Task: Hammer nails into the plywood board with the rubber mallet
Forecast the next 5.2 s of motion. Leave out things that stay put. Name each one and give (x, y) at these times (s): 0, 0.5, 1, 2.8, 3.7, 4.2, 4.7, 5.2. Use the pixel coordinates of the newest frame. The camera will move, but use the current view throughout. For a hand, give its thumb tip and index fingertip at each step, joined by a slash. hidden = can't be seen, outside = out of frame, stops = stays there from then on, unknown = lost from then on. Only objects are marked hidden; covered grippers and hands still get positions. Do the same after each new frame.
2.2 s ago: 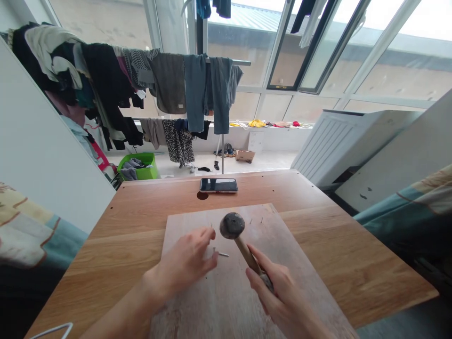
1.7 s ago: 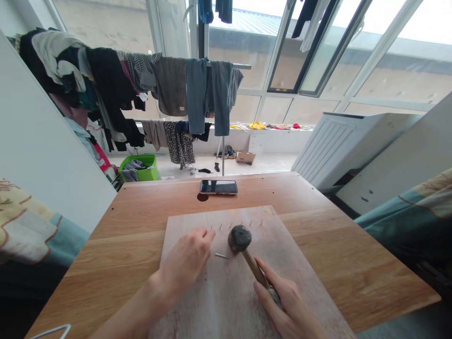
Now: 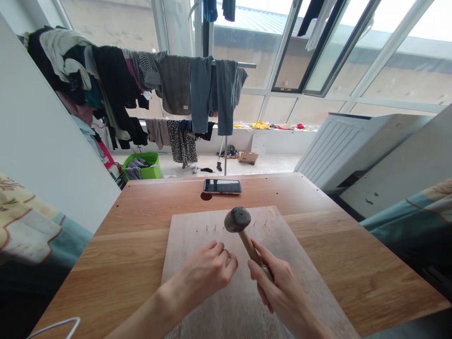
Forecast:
rubber mallet: (249, 244) (248, 249) (239, 249) (282, 274) stops
plywood board: (242, 275) (242, 275) (242, 275) (253, 275) (331, 268) (254, 276) (251, 272) (251, 272)
steel nail: (227, 256) (192, 230) (196, 226) (258, 276) stops
left hand: (225, 262)/(229, 264) (183, 236)/(191, 242) (195, 229)/(200, 224) (193, 291)/(196, 268) (293, 296)/(286, 267) (186, 290)/(193, 278) (206, 230)/(209, 226) (217, 226)/(219, 225)
right hand: (249, 258)/(243, 241) (249, 263)/(243, 245) (241, 263)/(235, 246) (339, 301)/(320, 281) unknown

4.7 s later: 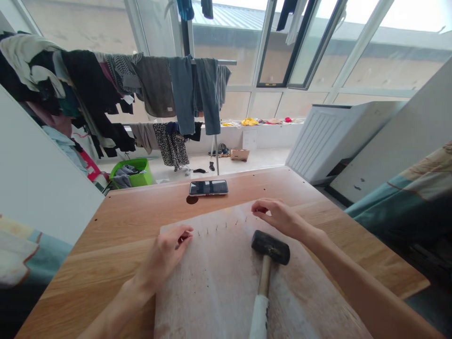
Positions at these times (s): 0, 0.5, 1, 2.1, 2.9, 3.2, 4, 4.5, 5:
rubber mallet: (265, 275) (265, 275) (265, 275) (265, 275) (265, 275) (265, 275) (272, 278) (314, 265) (308, 263)
plywood board: (237, 278) (237, 278) (237, 278) (237, 276) (140, 299) (158, 291) (241, 274) stops
steel nail: hidden hidden hidden (218, 230) (218, 230) (218, 230) (225, 232) (243, 220) (266, 217)
left hand: (189, 236)/(193, 232) (201, 231)/(203, 230) (208, 228)/(209, 226) outside/(180, 304) (17, 334)/(27, 310) outside/(62, 313) (218, 242)/(220, 241) (230, 231)/(240, 230) (265, 220)/(269, 220)
right hand: (253, 213)/(251, 217) (237, 219)/(237, 224) (223, 223)/(225, 231) (306, 250)/(298, 239) (210, 282)/(207, 257) (232, 278)/(226, 258) (272, 303)/(263, 288) (312, 279)/(313, 253) (306, 275)/(301, 253)

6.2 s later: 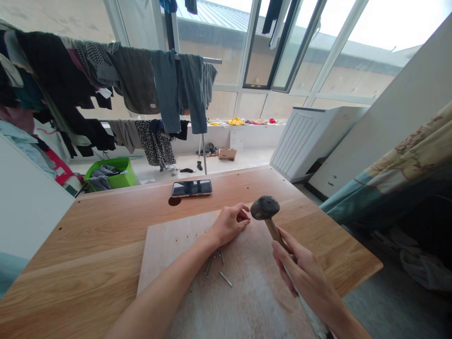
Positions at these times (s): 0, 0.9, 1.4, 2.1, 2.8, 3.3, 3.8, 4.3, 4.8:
rubber mallet: (275, 234) (273, 244) (272, 244) (273, 244) (273, 244) (273, 245) (274, 244) (266, 234) (263, 234)
steel nail: hidden hidden hidden (233, 258) (234, 222) stops
left hand: (248, 223)/(252, 215) (231, 240)/(227, 239) (225, 258)/(230, 255) (223, 263)/(228, 264) (229, 226)/(235, 229) (238, 224)/(241, 226) (236, 225)/(243, 227) (237, 225)/(242, 217) (237, 225)/(241, 216)
right hand: (273, 242)/(267, 227) (270, 251)/(267, 235) (269, 251)/(265, 237) (268, 252)/(262, 237) (269, 250)/(261, 240) (269, 252)/(261, 241) (270, 250)/(264, 238) (265, 241)/(256, 236) (261, 241)/(253, 228)

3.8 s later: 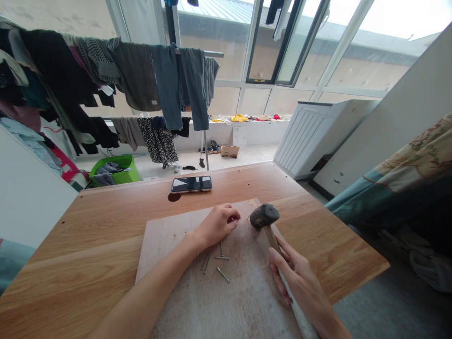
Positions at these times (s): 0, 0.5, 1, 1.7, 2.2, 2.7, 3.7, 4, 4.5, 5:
rubber mallet: (273, 241) (264, 231) (262, 230) (260, 237) (266, 261) (261, 252) (250, 232) (246, 236) (250, 238) (263, 242)
steel nail: (221, 249) (221, 249) (221, 249) (221, 249) (222, 234) (223, 221) stops
left hand: (235, 222)/(241, 224) (236, 221)/(241, 214) (236, 222)/(241, 213) (236, 226)/(239, 212) (225, 251)/(221, 259) (224, 223)/(227, 225) (226, 223)/(227, 225) (225, 223)/(227, 224) (226, 232)/(222, 226) (215, 247)/(216, 249)
right hand: (269, 247)/(264, 235) (263, 238)/(254, 233) (259, 238)/(252, 225) (259, 245)/(253, 231) (271, 273)/(265, 259) unknown

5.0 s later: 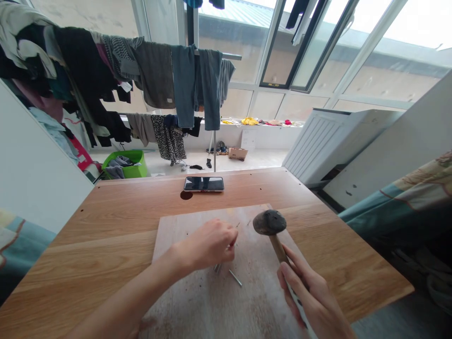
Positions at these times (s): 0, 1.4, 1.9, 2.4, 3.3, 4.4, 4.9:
rubber mallet: (279, 249) (250, 242) (248, 244) (261, 238) (260, 240) (234, 245) (249, 240)
steel nail: (232, 254) (226, 223) (226, 224) stops
steel nail: (211, 257) (211, 257) (211, 257) (210, 254) (216, 224) (213, 226) (215, 228)
left hand: (228, 248)/(229, 251) (226, 226)/(232, 215) (225, 227)/(232, 214) (203, 258)/(214, 255) (216, 224)/(217, 225) (212, 230)/(219, 214) (222, 275)/(227, 272)
right hand: (280, 261)/(271, 245) (251, 252)/(242, 239) (248, 253)/(240, 239) (261, 248)/(252, 234) (260, 247)/(251, 235) (235, 256)/(228, 239) (248, 247)/(238, 235)

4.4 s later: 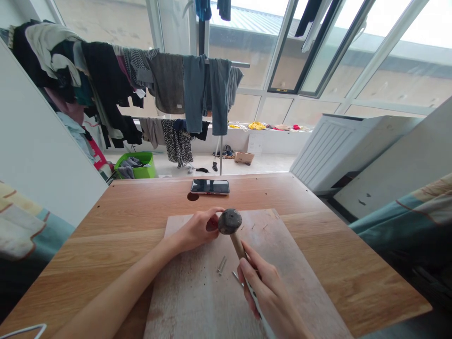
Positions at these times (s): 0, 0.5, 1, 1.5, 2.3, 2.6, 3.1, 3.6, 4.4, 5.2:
rubber mallet: (239, 247) (254, 242) (253, 242) (252, 242) (238, 241) (232, 244) (235, 246) (245, 238) (238, 241) (216, 248)
steel nail: (220, 265) (221, 265) (222, 266) (213, 225) (211, 227) stops
steel nail: (222, 266) (222, 266) (222, 266) (222, 266) (222, 266) (222, 266) (222, 266) (223, 265) (203, 227) (199, 227)
left hand: (217, 231)/(224, 216) (226, 275)/(231, 272) (227, 274)/(222, 277) (212, 229)/(218, 225) (211, 230)/(216, 226) (210, 230)/(218, 222) (206, 230)/(208, 227) (223, 271)/(223, 270) (203, 228)/(207, 228) (197, 231)/(204, 224)
right hand: (239, 257)/(233, 241) (252, 248)/(243, 237) (252, 247)/(243, 236) (251, 247)/(242, 237) (237, 250)/(231, 233) (232, 254)/(226, 237) (236, 254)/(229, 237) (244, 244)/(237, 235) (237, 249)/(230, 239) (214, 260)/(210, 242)

